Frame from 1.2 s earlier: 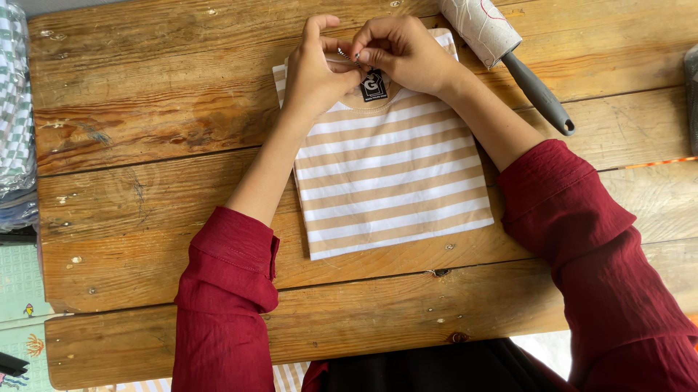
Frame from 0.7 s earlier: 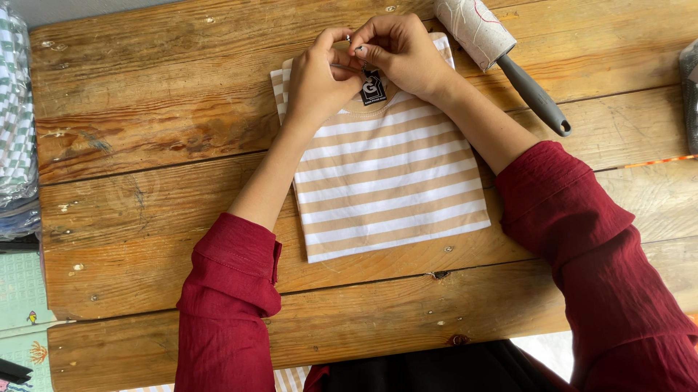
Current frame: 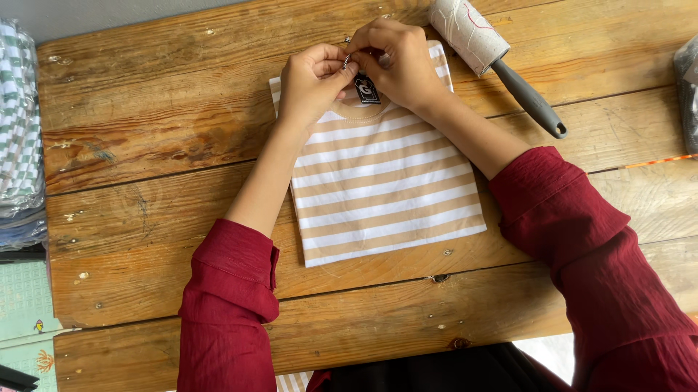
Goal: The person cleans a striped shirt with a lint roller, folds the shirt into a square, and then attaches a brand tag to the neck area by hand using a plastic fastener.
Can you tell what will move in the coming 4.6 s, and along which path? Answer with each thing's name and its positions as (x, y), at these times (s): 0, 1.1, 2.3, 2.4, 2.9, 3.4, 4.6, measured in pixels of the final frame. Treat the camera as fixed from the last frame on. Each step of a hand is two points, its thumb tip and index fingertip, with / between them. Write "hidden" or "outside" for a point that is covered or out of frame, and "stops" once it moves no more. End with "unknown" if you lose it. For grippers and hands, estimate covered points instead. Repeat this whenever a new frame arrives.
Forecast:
left hand: (359, 65)/(353, 60) (347, 68)/(352, 68) (348, 62)/(332, 45) (355, 68)/(334, 41) (363, 76)/(340, 40) (360, 75)/(338, 53) (347, 61)/(349, 60)
right hand: (357, 53)/(347, 52) (360, 63)/(346, 57) (351, 57)/(355, 56) (354, 64)/(354, 63) (352, 79)/(339, 62) (352, 73)/(340, 55) (351, 67)/(351, 61)

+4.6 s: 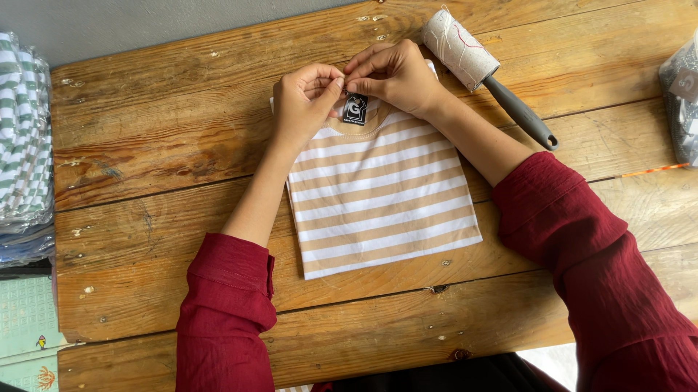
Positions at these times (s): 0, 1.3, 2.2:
left hand: (343, 81)/(345, 80) (342, 86)/(350, 82) (348, 98)/(346, 70)
right hand: (347, 86)/(347, 81) (353, 80)/(342, 74) (354, 87)/(340, 68)

